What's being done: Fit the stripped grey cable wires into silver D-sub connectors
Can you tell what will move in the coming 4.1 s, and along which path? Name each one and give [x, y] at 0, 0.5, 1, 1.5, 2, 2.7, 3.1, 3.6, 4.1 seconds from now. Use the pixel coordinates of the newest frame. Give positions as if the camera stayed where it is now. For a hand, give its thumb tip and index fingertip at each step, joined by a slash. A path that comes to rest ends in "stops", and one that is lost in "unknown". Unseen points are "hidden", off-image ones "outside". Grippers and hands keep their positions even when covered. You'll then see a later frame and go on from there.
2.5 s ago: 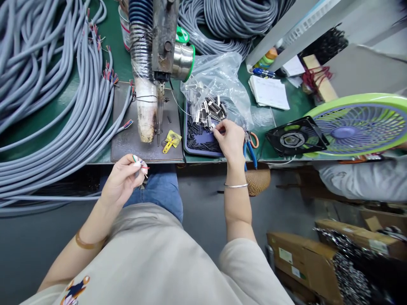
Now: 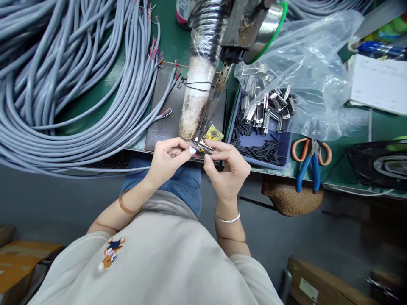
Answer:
grey cable with stripped wires: [184, 150] [185, 150] [184, 151] [182, 151] [180, 156] stops
left hand: [200, 151]/[189, 156] [200, 152]/[190, 157] [199, 151]/[189, 157] [196, 150]/[189, 156] [193, 153]/[190, 158] stops
right hand: [204, 155]/[206, 162] [204, 158]/[204, 165] [204, 155]/[204, 162] [201, 155]/[201, 160] [201, 155]/[202, 160] [202, 157]/[205, 162] [200, 155]/[202, 162] [199, 153]/[199, 158] [197, 155]/[198, 160]

